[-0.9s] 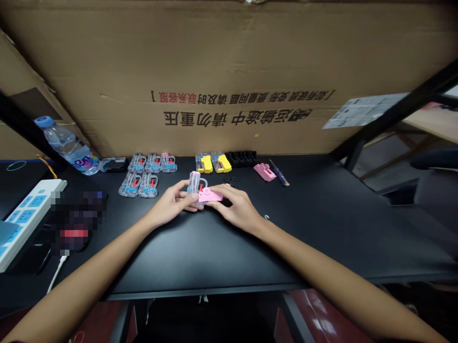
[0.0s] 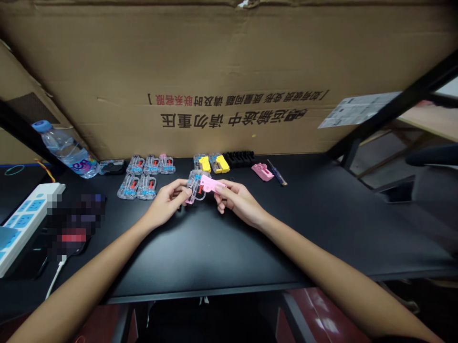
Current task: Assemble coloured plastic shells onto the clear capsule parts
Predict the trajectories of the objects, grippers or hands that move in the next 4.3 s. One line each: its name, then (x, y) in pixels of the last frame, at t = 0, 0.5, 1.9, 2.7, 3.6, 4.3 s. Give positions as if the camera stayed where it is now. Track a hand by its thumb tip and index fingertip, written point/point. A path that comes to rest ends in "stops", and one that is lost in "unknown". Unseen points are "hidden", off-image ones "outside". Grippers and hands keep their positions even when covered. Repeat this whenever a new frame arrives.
left hand: (195, 190)/(195, 188) (201, 197)/(195, 194) (195, 190)/(193, 197) (191, 186)/(187, 197) (202, 199)/(198, 206) (199, 196)/(192, 207)
right hand: (214, 186)/(209, 188) (207, 195)/(209, 205) (213, 188)/(213, 200) (219, 182)/(217, 195) (206, 198)/(210, 208) (204, 199)/(205, 210)

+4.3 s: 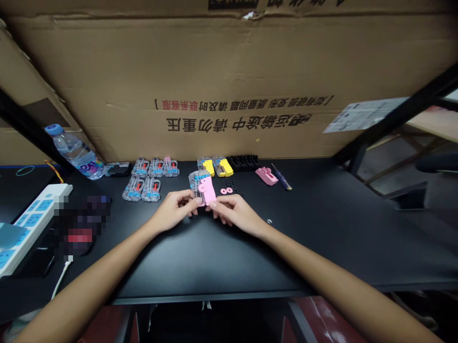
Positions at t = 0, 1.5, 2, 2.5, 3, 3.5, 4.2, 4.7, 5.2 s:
clear capsule toy with hinged pink shell: (203, 188) (192, 177) (192, 173) (195, 168) stops
clear capsule part with pink tip: (171, 168) (172, 178) (175, 175) (181, 185) (189, 191) (194, 197) (191, 194) (188, 190) (189, 183)
pink plastic shell: (267, 176) (267, 176) (267, 176) (267, 176) (267, 176) (267, 176) (265, 172) (226, 183) (202, 206)
left hand: (203, 199)/(196, 210) (182, 190)/(185, 187) (184, 195)/(190, 186) (188, 196)/(191, 197) (187, 191)/(190, 189) (196, 207)/(194, 185) (192, 203)/(193, 185) (184, 194)/(186, 183) (205, 221)/(204, 197)
right hand: (208, 203)/(208, 213) (200, 208)/(191, 188) (196, 208)/(188, 191) (209, 189)/(204, 180) (222, 182)/(216, 171) (233, 174)/(228, 164) (260, 171)/(257, 170) (226, 178)/(221, 175) (221, 185)/(217, 184)

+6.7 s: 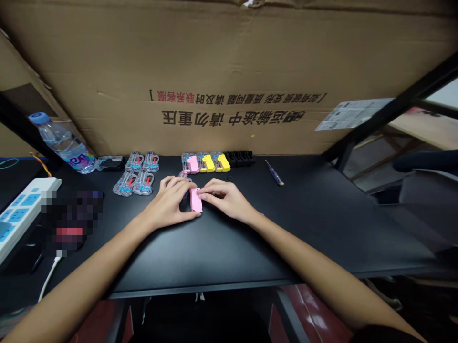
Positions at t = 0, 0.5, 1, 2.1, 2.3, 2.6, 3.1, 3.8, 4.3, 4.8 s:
small pink ring: (224, 185) (224, 185) (224, 185) (224, 185) (223, 185) (209, 194) (203, 201) stops
right hand: (200, 195)/(195, 194) (198, 197)/(203, 188) (207, 190)/(202, 187) (226, 174)/(225, 178) (223, 185)/(221, 187) (210, 195)/(207, 195) (203, 202)/(204, 204) (203, 205)/(206, 202) (204, 204)/(206, 205) (199, 202)/(203, 207)

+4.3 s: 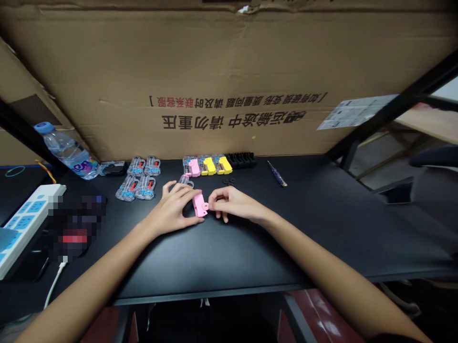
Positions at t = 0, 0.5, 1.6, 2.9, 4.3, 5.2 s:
clear capsule part with pink tip: (186, 181) (186, 181) (185, 191) (185, 199) (188, 197) (188, 193)
pink plastic shell: (200, 205) (200, 204) (202, 205) (207, 193) stops
left hand: (203, 219)/(204, 193) (203, 218)/(203, 193) (179, 190)/(188, 183) (192, 211)/(191, 182) (196, 211)/(197, 186) (193, 203)/(191, 186)
right hand: (206, 208)/(209, 208) (200, 206)/(205, 210) (212, 204)/(201, 201) (216, 197)/(210, 191) (217, 198)/(199, 196) (212, 187)/(201, 182)

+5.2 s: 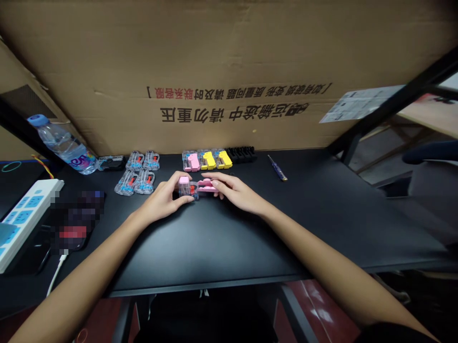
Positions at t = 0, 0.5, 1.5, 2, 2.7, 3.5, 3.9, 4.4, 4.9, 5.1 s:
pink plastic shell: (208, 187) (208, 188) (209, 191) (208, 191) (209, 192) (208, 192) (208, 193) (208, 189) (203, 182) (204, 196)
left hand: (193, 198)/(191, 180) (193, 197)/(191, 179) (193, 197)/(193, 181) (195, 198)/(193, 182) (197, 200)/(194, 181) (197, 199)/(193, 181) (195, 199)/(193, 182) (193, 187)/(187, 171) (184, 176)/(185, 165) (186, 179)/(190, 177)
right hand: (212, 182)/(201, 177) (203, 192)/(197, 185) (203, 197)/(195, 188) (202, 198)/(194, 188) (202, 196)/(194, 192) (201, 197)/(194, 191) (201, 197)/(195, 190) (203, 190)/(197, 187) (208, 193)/(199, 178) (212, 182)/(203, 178)

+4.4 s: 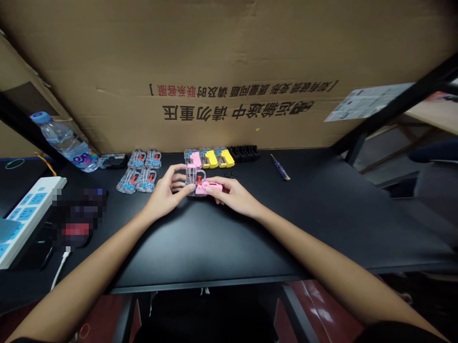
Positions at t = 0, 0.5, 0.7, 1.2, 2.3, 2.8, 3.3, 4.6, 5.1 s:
clear capsule part with pink tip: (195, 181) (189, 178) (198, 184) (200, 193) (200, 178) (195, 171) (194, 170) (185, 192) (173, 170)
pink plastic shell: (210, 188) (205, 181) (206, 194) (209, 211) (209, 184) (210, 177) (211, 173) (193, 191) (179, 172)
left hand: (196, 186)/(189, 169) (187, 174)/(187, 163) (188, 177)/(192, 175) (192, 182)/(196, 180) (200, 189)/(199, 193) (191, 180)/(191, 178) (192, 178)/(192, 185) (193, 197)/(196, 184) (180, 183)/(186, 178)
right hand: (205, 189)/(199, 185) (210, 192)/(202, 176) (214, 180)/(206, 177) (204, 194)/(198, 187) (207, 184)/(201, 181) (213, 178)/(209, 170) (213, 177)/(218, 158) (204, 192)/(202, 195) (209, 188)/(206, 192)

